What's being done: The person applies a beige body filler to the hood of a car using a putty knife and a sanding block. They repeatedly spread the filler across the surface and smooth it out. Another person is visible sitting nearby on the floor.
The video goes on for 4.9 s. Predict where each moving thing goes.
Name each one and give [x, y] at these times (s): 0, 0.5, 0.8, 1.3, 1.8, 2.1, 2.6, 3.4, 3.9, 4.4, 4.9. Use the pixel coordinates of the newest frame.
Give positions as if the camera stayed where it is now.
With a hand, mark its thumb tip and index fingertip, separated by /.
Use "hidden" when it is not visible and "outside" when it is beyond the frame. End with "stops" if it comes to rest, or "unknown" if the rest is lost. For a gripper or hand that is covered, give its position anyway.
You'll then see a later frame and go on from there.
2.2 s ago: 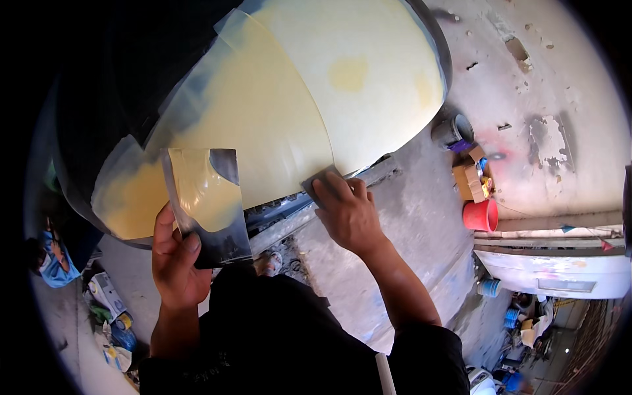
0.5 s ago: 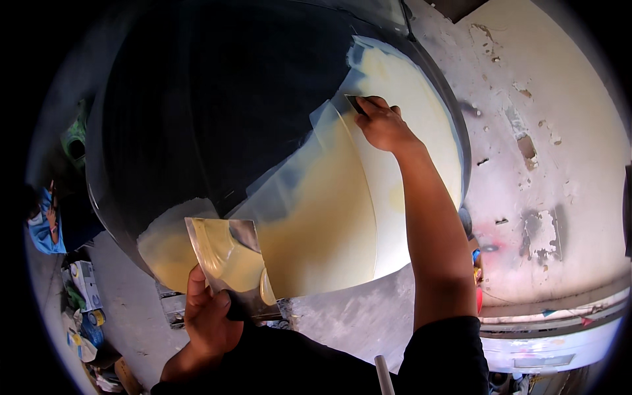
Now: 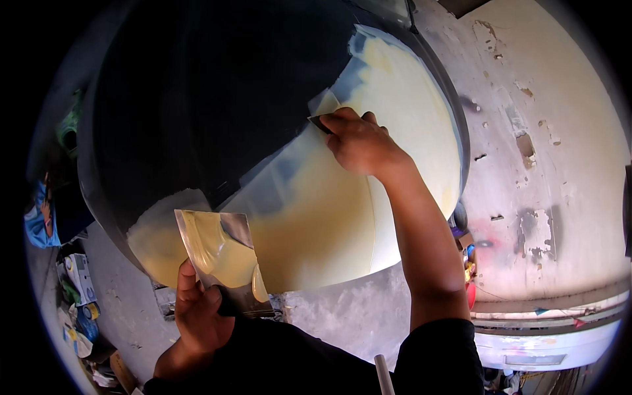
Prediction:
wide metal plate with beige filler: [224, 261] [242, 285] [250, 292] [271, 302] [285, 309] [253, 300] [267, 314] [288, 334] [261, 326] [288, 311] [391, 319]
small gray metal putty scraper: [322, 123] [349, 215] [354, 265] [349, 301] [355, 305] [365, 279] [291, 299] [350, 316] [321, 296] [320, 338] [373, 337]
left hand: [216, 295]/[203, 253] [232, 320]/[220, 274] [238, 327]/[228, 281] [262, 333]/[253, 289] [276, 339]/[272, 293] [240, 327]/[244, 279] unknown
right hand: [338, 139]/[329, 122] [354, 238]/[352, 212] [350, 285]/[353, 261] [340, 316]/[349, 294] [343, 317]/[361, 297] [353, 288]/[369, 275] [273, 313]/[296, 295] [340, 325]/[356, 310] [306, 311]/[324, 292] [327, 357]/[332, 332] [379, 340]/[383, 323]

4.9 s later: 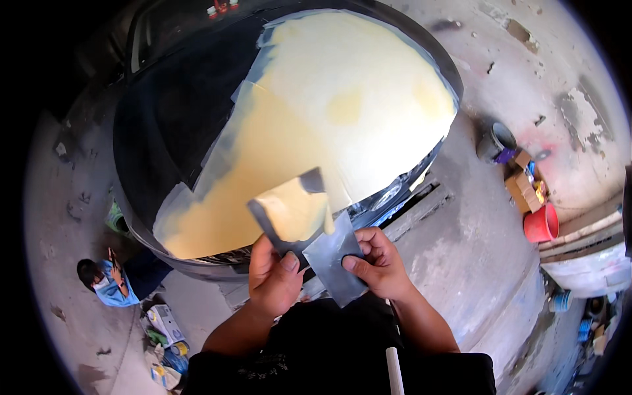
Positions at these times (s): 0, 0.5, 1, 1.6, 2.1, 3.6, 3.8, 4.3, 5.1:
wide metal plate with beige filler: [293, 212] [368, 212] [344, 152] [265, 186] [251, 220] [274, 221] [274, 225] [268, 224] [277, 240]
small gray metal putty scraper: [337, 260] [419, 180] [389, 119] [310, 65] [252, 69] [305, 120] [317, 136] [346, 181] [369, 229]
left hand: [292, 261]/[283, 214] [353, 221]/[352, 192] [339, 175]/[327, 147] [264, 212]/[246, 188] [248, 246]/[236, 226] [267, 247]/[256, 224] [267, 250]/[254, 225] [262, 249]/[247, 222] [274, 262]/[260, 236]
right hand: [348, 263]/[347, 241] [447, 195]/[440, 186] [400, 153]/[392, 125] [326, 70]/[309, 60] [262, 65]/[252, 67] [322, 124]/[304, 114] [334, 145]/[317, 131] [358, 200]/[344, 175] [373, 254]/[363, 223]

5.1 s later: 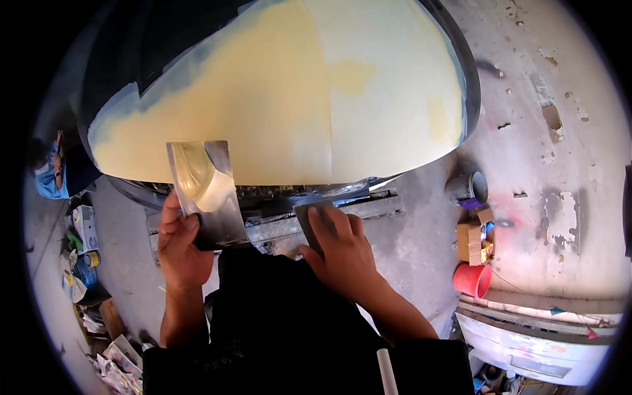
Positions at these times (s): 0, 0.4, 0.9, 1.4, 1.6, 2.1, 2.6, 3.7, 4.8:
wide metal plate with beige filler: [205, 195] [212, 175] [143, 157] [151, 163] [169, 182] [188, 217] [199, 235] [285, 217] [348, 180]
small gray metal putty scraper: [316, 223] [280, 189] outside [276, 9] [282, 37] [307, 137] [312, 196] [329, 259] [411, 182]
left hand: [193, 222]/[188, 181] [201, 207]/[195, 161] [133, 182]/[134, 154] [143, 188]/[142, 162] [162, 211]/[157, 178] [182, 247]/[171, 209] [194, 266]/[179, 229] [286, 269]/[273, 221] [326, 213]/[326, 167]
right hand: [308, 252]/[313, 213] [281, 231]/[268, 189] outside [281, 14]/[285, 7] [289, 47]/[289, 35] [308, 164]/[307, 131] [304, 223]/[308, 189] [340, 261]/[336, 235] [395, 225]/[412, 197]

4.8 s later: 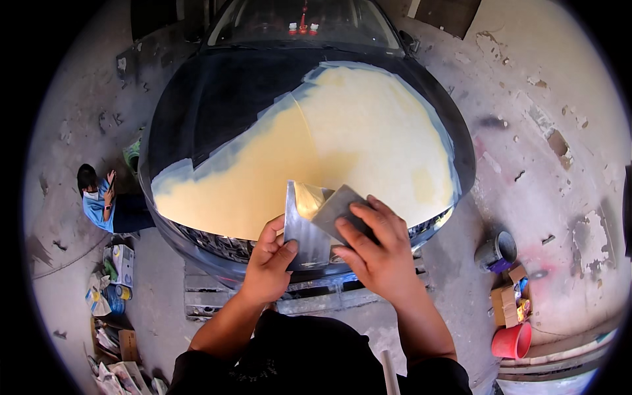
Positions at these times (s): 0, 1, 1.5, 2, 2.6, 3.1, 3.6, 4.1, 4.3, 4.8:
wide metal plate with beige filler: [310, 223] [200, 206] [198, 202] [211, 208] [227, 222] [237, 235] [245, 244] [246, 241] [247, 246] [255, 254]
small gray metal putty scraper: [346, 217] [311, 82] [303, 83] [299, 96] [309, 122] [320, 157] [330, 195] [334, 231] [334, 246] [331, 277]
left hand: [295, 243]/[296, 215] [191, 218]/[190, 203] [188, 213]/[191, 202] [199, 220]/[203, 206] [212, 238]/[216, 218] [223, 255]/[222, 228] [231, 267]/[229, 234] [231, 267]/[236, 233] [232, 267]/[233, 236] [244, 274]/[247, 246]
right hand: [343, 251]/[344, 226] [319, 83]/[316, 82] [309, 85]/[309, 86] [304, 98]/[301, 98] [318, 124]/[314, 119] [332, 163]/[325, 153] [338, 210]/[333, 191] [336, 253]/[334, 227] [332, 267]/[331, 239] [325, 296]/[330, 270]

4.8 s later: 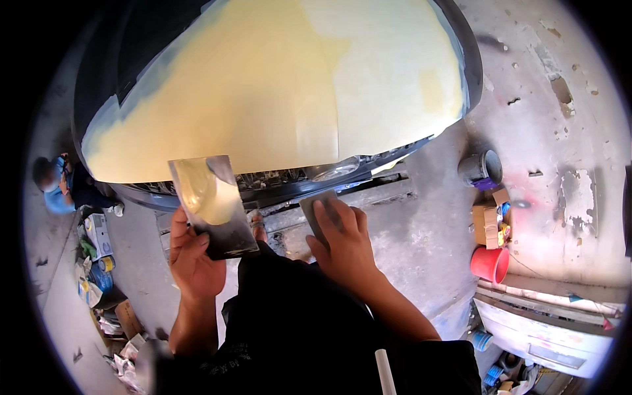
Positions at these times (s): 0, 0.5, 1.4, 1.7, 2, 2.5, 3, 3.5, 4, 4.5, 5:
wide metal plate with beige filler: [212, 206] [243, 224] [164, 188] [171, 191] [181, 192] [185, 196] [186, 195] [183, 199] [206, 198] [233, 175] [197, 162]
small gray metal putty scraper: [321, 213] [321, 210] [279, 190] [357, 166] [301, 188] [328, 177] [331, 168] [350, 178] [287, 219] [285, 222] [342, 179]
left hand: [203, 242]/[198, 197] [232, 262]/[224, 211] [143, 214]/[158, 168] [150, 218]/[164, 172] [161, 218]/[173, 172] [167, 226]/[174, 177] [168, 224]/[175, 176] [165, 227]/[172, 178] [187, 225]/[196, 177] [215, 211]/[216, 165] [183, 201]/[183, 144]
right hand: [316, 240]/[320, 206] [323, 242]/[328, 212] [270, 209]/[286, 181] [343, 181]/[361, 163] [293, 207]/[308, 181] [314, 197]/[327, 172] [318, 186]/[336, 162] [333, 192]/[353, 173] [267, 258]/[285, 216] [274, 258]/[283, 232] [324, 192]/[345, 179]

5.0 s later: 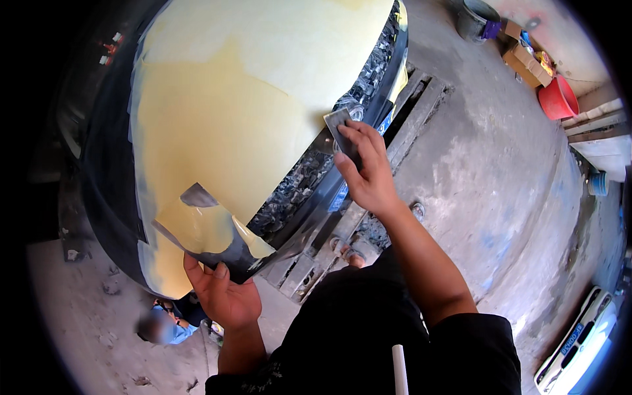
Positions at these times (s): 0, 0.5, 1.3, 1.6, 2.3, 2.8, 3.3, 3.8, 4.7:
wide metal plate with beige filler: [210, 235] [208, 241] [203, 246] [218, 242] [205, 242] [219, 238] [213, 244] [214, 242] [195, 260]
small gray metal putty scraper: [343, 134] [322, 144] [303, 168] [294, 218] [326, 139] [282, 216] [353, 123] [291, 201] [284, 220]
left hand: [222, 271]/[192, 233] [214, 275]/[188, 238] [207, 279]/[185, 240] [216, 272]/[201, 230] [206, 275]/[189, 232] [217, 269]/[206, 226] [213, 276]/[196, 230] [215, 274]/[200, 229] [198, 289]/[179, 252]
right hand: [339, 160]/[344, 132] [316, 173]/[326, 146] [292, 193]/[304, 167] [293, 263]/[287, 227] [327, 164]/[325, 134] [291, 254]/[279, 220] [347, 150]/[355, 120] [294, 235]/[291, 201] [284, 241]/[287, 218]

